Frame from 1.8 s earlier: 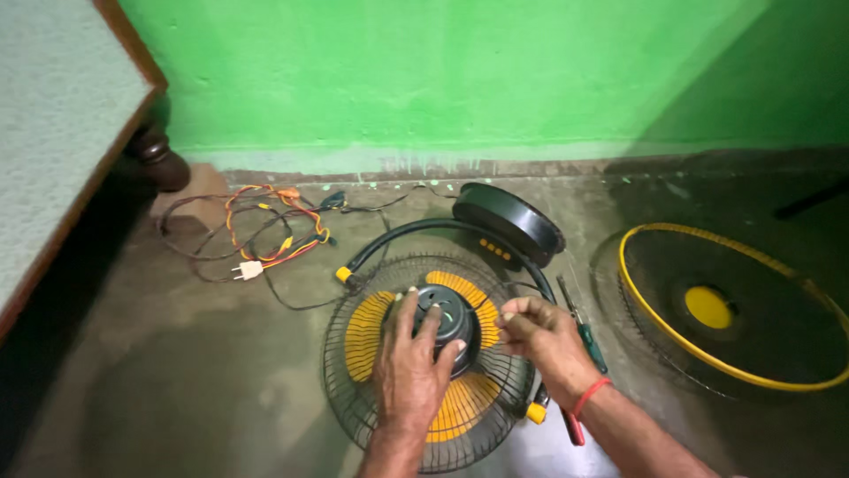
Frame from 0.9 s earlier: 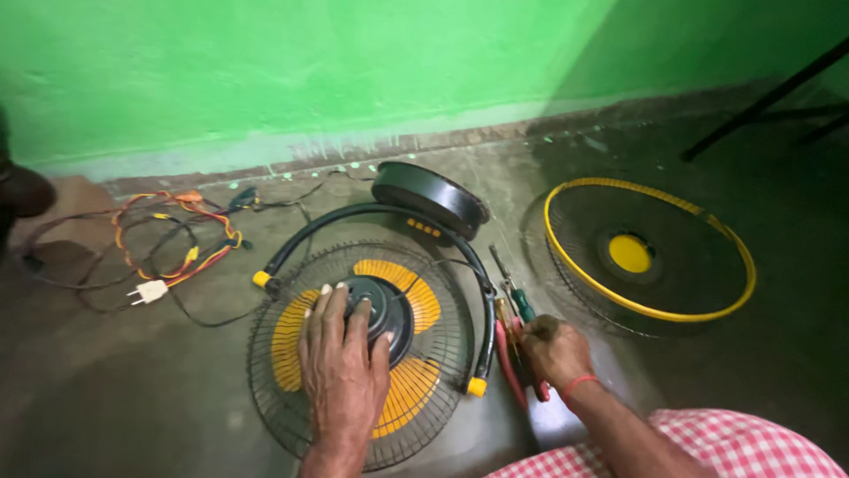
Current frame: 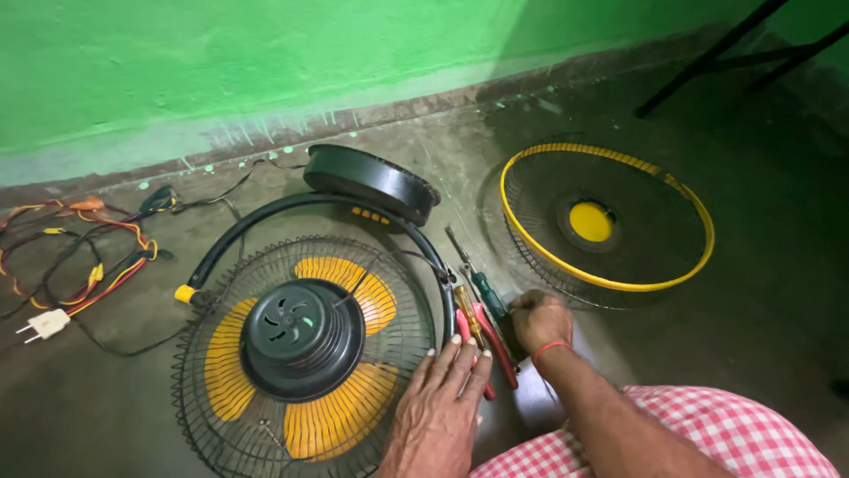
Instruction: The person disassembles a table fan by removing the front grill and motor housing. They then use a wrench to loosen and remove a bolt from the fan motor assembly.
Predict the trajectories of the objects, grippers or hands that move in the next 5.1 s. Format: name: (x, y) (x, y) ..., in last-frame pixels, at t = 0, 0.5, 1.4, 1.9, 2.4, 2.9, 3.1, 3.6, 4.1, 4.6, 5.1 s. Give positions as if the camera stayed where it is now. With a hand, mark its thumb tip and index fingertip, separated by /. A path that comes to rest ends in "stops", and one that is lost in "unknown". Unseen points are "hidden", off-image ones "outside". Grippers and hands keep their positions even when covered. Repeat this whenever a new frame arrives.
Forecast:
black cone-shaped motor cover: (299, 335) (299, 335) (299, 335) (280, 332) (285, 328) (277, 328) (274, 327) (279, 319) (303, 302) (321, 296) (305, 297)
left hand: (481, 419)/(482, 353) (467, 406)/(467, 343) (298, 366)/(215, 311) (277, 373)/(210, 323) (265, 366)/(226, 319) (244, 372)/(215, 313) (238, 371)/(217, 310) (218, 350)/(187, 326) (284, 344)/(267, 303) (314, 352)/(305, 315) (323, 349)/(315, 316)
right hand: (517, 312)/(515, 307) (521, 303)/(522, 302) (418, 299)/(418, 283) (293, 365)/(300, 281) (290, 366)/(297, 276) (276, 374)/(293, 268) (272, 376)/(294, 264) (294, 342)/(328, 251) (344, 329)/(347, 256) (348, 302)/(358, 249) (310, 314)/(296, 295)

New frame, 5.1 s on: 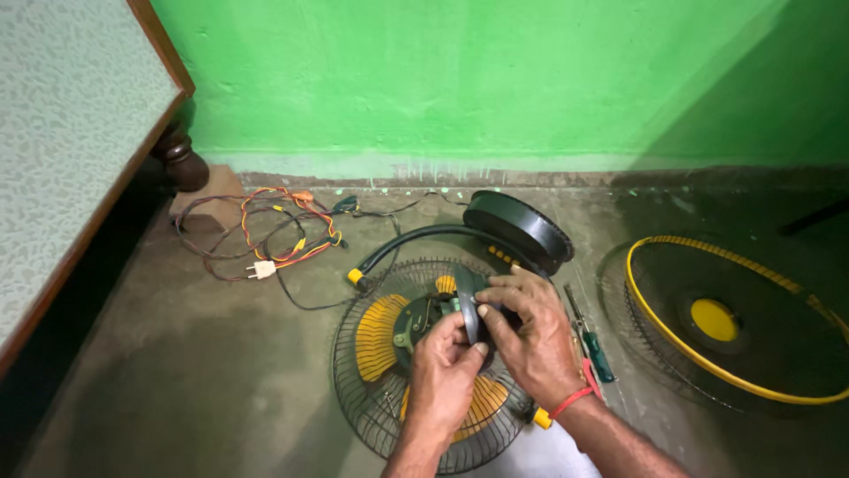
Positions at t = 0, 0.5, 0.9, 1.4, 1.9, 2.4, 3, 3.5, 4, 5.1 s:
black cone-shaped motor cover: (482, 303) (490, 301) (492, 299) (487, 294) (485, 291) (472, 275) (471, 276) (475, 283) (472, 286) (462, 271)
left hand: (486, 347)/(486, 320) (487, 349)/(488, 321) (491, 361)/(499, 338) (492, 362)/(501, 346) (486, 356)/(490, 309) (413, 331)/(410, 306) (409, 341)/(410, 321) (420, 335)/(416, 324) stops
right hand: (490, 314)/(485, 297) (488, 311)/(513, 275) (479, 325)/(527, 266) (488, 320)/(522, 267) (505, 355)/(530, 297) (496, 321)/(504, 282) (504, 336)/(506, 284) (508, 349)/(515, 296) (501, 357)/(512, 297) (499, 335)/(503, 280)

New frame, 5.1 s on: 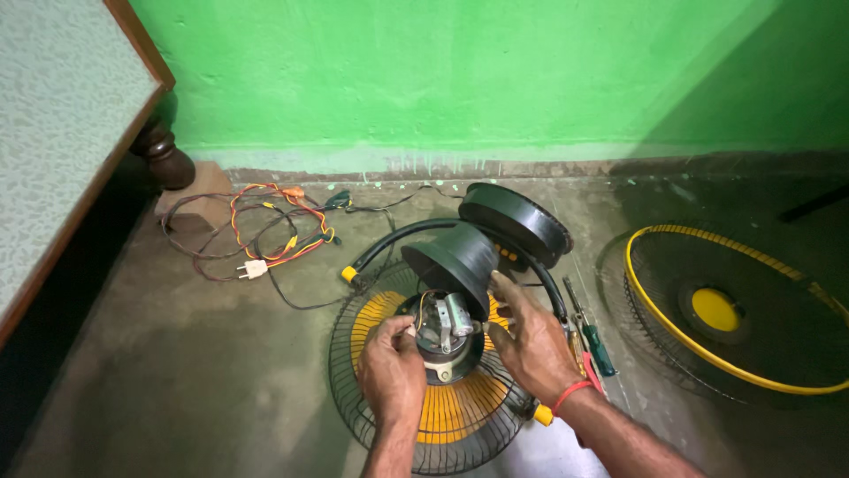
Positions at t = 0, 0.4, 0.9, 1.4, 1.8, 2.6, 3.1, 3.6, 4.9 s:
left hand: (408, 333)/(409, 323) (400, 337)/(405, 320) (404, 337)/(407, 321) (491, 352)/(494, 328) (532, 381)/(534, 353) (533, 386)/(540, 359) (535, 387)/(540, 357) (534, 387)/(536, 357) (440, 363)/(440, 340)
right hand: (494, 330)/(497, 273) (495, 334)/(502, 276) (513, 345)/(516, 297) (579, 347)/(574, 332) (611, 367)/(606, 358) (613, 381)/(604, 373) (611, 378)/(610, 382) (613, 370)/(628, 373) (535, 387)/(525, 369)

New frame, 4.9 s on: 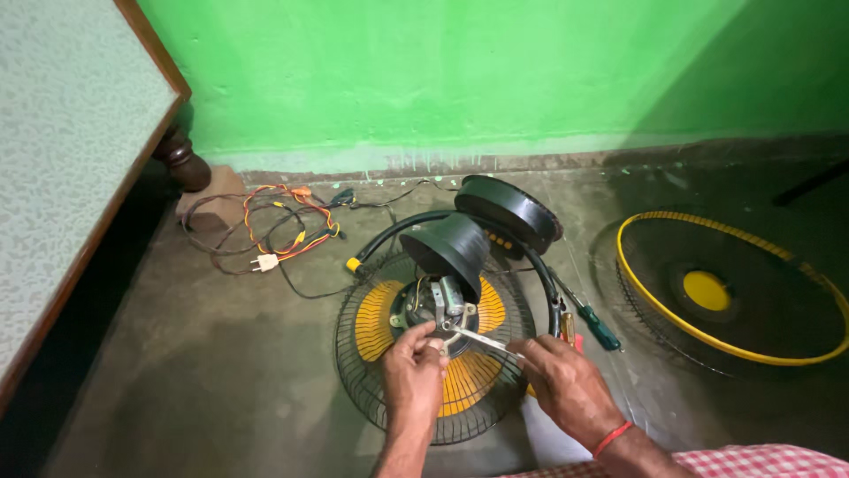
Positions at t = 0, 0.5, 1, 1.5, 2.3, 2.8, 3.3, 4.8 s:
silver ring wrench: (496, 345) (486, 354) (491, 353) (492, 351) (492, 350) (485, 320) (482, 317) (491, 246)
left hand: (435, 346)/(436, 325) (437, 344)/(439, 323) (438, 346)/(438, 324) (435, 350)/(423, 322) (456, 347)/(412, 290) (456, 343)/(413, 288) (454, 342)/(412, 288) (452, 339)/(407, 284)
right hand: (523, 365)/(514, 348) (508, 380)/(498, 359) (515, 372)/(502, 351) (514, 372)/(489, 340) (525, 365)/(502, 348) (522, 324)/(497, 312) (521, 325)/(489, 310) (481, 259)/(471, 258)

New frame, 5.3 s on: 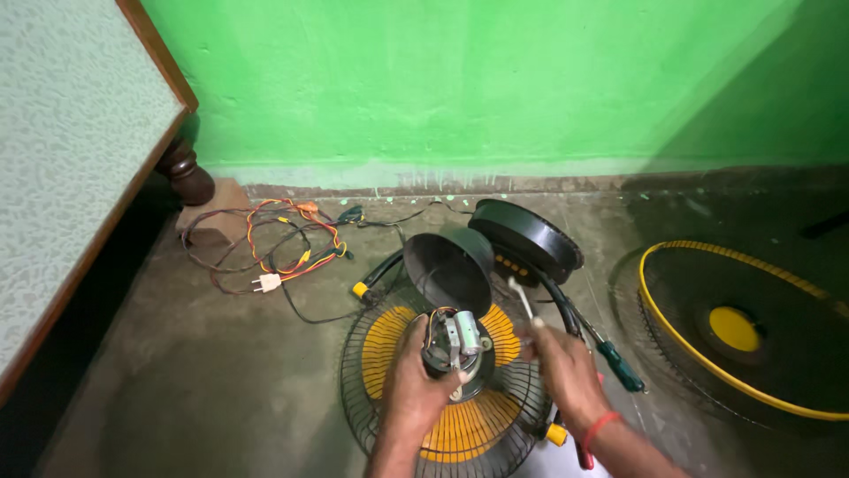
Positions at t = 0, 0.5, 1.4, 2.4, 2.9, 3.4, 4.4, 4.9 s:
silver ring wrench: (529, 311) (528, 366) (510, 398) (467, 427) (469, 425) (503, 389) (483, 432) (480, 431)
left hand: (463, 374)/(424, 313) (416, 353)/(418, 341) (417, 351)/(418, 341) (436, 356)/(417, 343) (446, 365)/(416, 344) stops
right hand: (540, 324)/(519, 335) (544, 376)/(537, 384) (522, 410)/(514, 406) (466, 425)/(462, 430) (466, 424)/(462, 432) (514, 392)/(507, 393) (482, 426)/(479, 439) (475, 428)/(473, 438)

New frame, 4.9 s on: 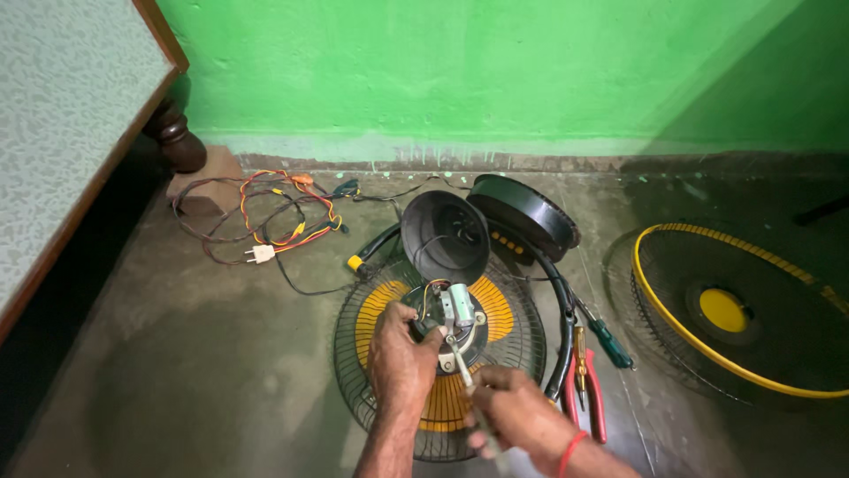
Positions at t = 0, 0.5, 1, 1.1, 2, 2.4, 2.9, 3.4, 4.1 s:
silver ring wrench: (474, 396) (501, 352) (491, 392) (489, 395) (492, 378) (494, 376) (502, 398) (522, 363) (496, 408)
right hand: (469, 393)/(467, 402) (512, 353)/(506, 348) (496, 394)/(492, 400) (495, 398)/(489, 399) (505, 378)/(494, 371) (509, 375)/(500, 368) (500, 393)/(490, 400) (531, 350)/(523, 352) (497, 408)/(488, 398)

